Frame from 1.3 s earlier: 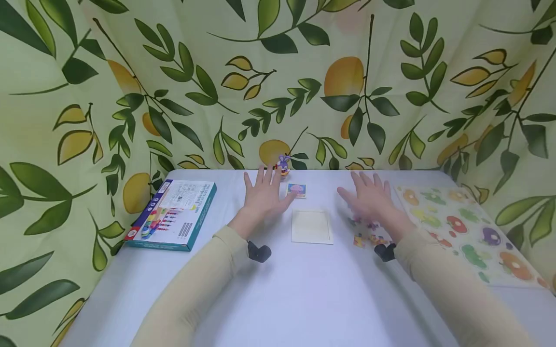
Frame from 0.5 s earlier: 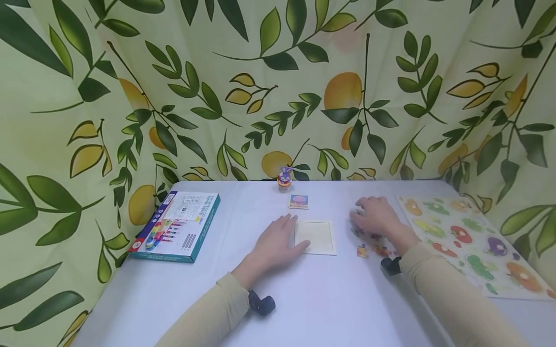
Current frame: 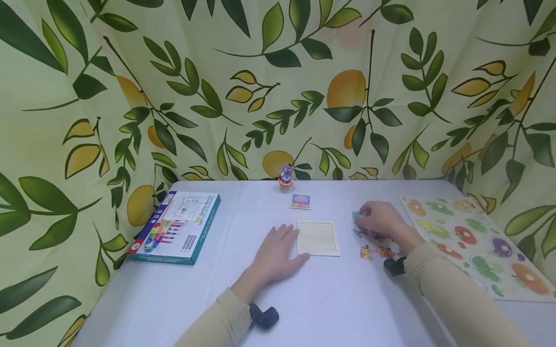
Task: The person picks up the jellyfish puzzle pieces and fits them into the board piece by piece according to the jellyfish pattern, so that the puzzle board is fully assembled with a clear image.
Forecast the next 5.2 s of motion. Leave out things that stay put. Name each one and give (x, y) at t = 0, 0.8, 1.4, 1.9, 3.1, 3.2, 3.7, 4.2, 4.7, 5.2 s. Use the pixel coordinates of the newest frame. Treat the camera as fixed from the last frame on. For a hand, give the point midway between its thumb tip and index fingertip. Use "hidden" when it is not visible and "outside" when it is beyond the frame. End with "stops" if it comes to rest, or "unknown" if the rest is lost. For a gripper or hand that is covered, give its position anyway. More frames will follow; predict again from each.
blue corner puzzle piece with pink patch: (357, 214) (356, 214) (350, 215) (339, 211) (308, 222) stops
right hand: (363, 218) (363, 219) (359, 217) (345, 211) (316, 220) (314, 220) (312, 221) (312, 221) (314, 219) (334, 216)

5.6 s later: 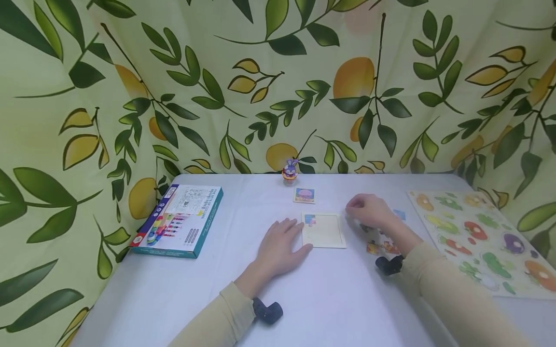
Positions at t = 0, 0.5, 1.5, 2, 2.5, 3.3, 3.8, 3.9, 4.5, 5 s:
pink and blue edge puzzle piece: (381, 215) (381, 215) (381, 215) (380, 216) (379, 215) (376, 212) (364, 208) (362, 208) (346, 210) (339, 212)
right hand: (352, 210) (367, 209) (389, 213) (390, 217) (388, 219) (386, 209) (372, 207) (369, 207) (354, 208) (346, 210)

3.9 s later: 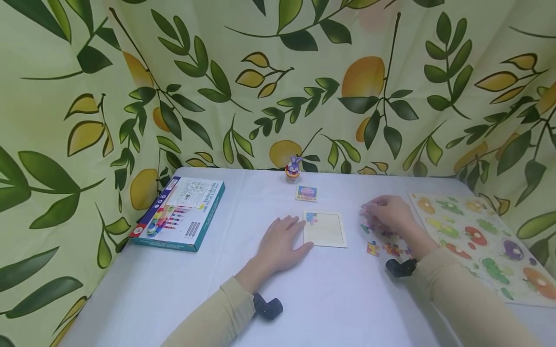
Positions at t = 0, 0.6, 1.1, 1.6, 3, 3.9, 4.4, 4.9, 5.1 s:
pink and blue edge puzzle piece: (366, 209) (349, 210) (342, 212) (335, 212) (322, 214) stops
right hand: (373, 208) (357, 208) (349, 210) (342, 210) (330, 213) (327, 215) (326, 215) (328, 214) (332, 213)

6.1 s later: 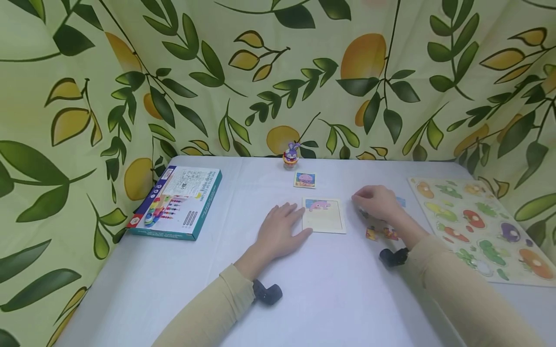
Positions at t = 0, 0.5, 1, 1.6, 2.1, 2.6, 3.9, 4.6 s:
light blue corner puzzle piece: (401, 201) hidden hidden hidden (398, 201) (398, 201) (387, 199) (368, 195)
right hand: (359, 198) (370, 199) (383, 197) (399, 197) (406, 202) (407, 205) (395, 201) (375, 196)

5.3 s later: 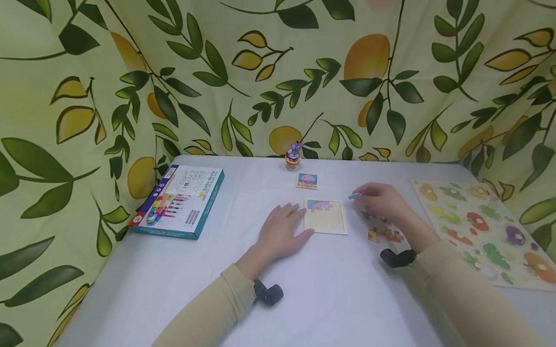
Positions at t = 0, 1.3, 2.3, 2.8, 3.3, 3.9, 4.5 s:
light blue corner puzzle piece: (354, 197) (335, 204) stops
right hand: (359, 198) (342, 204) (341, 206) (342, 206) (342, 207) (352, 205) (370, 204)

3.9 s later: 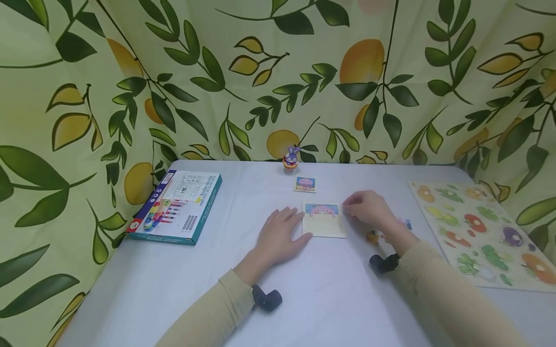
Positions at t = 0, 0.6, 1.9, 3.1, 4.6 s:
teal and pink edge puzzle piece: hidden (365, 217) (366, 217) (364, 214) (344, 211)
right hand: (349, 208) (367, 206) (372, 214) (370, 214) (348, 211)

